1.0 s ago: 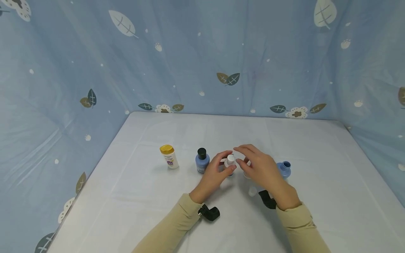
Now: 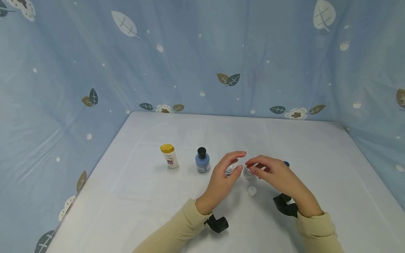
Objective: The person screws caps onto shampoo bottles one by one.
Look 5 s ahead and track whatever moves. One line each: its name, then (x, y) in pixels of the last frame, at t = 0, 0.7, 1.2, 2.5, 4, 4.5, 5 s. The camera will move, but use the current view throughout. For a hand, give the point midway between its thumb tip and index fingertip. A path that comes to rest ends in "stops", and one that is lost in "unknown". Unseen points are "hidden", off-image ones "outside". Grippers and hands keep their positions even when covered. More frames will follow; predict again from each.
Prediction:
small white bottle cap: (252, 190) (252, 192) (252, 193) (262, 179) (256, 161) stops
left hand: (244, 163) (259, 162) (256, 162) (257, 165) stops
right hand: (248, 169) (252, 190) (250, 195) (259, 178) (255, 163) stops

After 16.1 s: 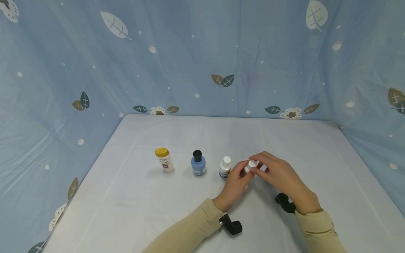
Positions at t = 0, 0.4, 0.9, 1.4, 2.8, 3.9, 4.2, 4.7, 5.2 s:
right hand: (251, 167) (250, 168) (251, 167) (250, 168) (252, 165) (251, 166) (251, 167) (251, 167) (262, 157)

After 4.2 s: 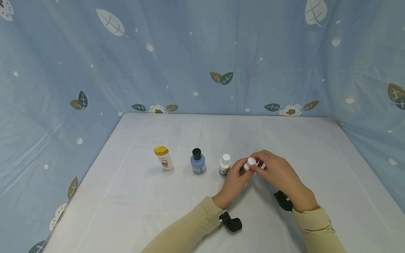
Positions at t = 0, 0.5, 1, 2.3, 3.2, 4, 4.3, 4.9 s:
black bottle cap: hidden hidden hidden (281, 195) (281, 186) (294, 165) (291, 163) (286, 162)
left hand: (253, 166) (253, 165) (253, 161) (281, 164) (283, 166) stops
right hand: (251, 165) (251, 165) (261, 154) (283, 188) (280, 183) (294, 167) (291, 164) (288, 162)

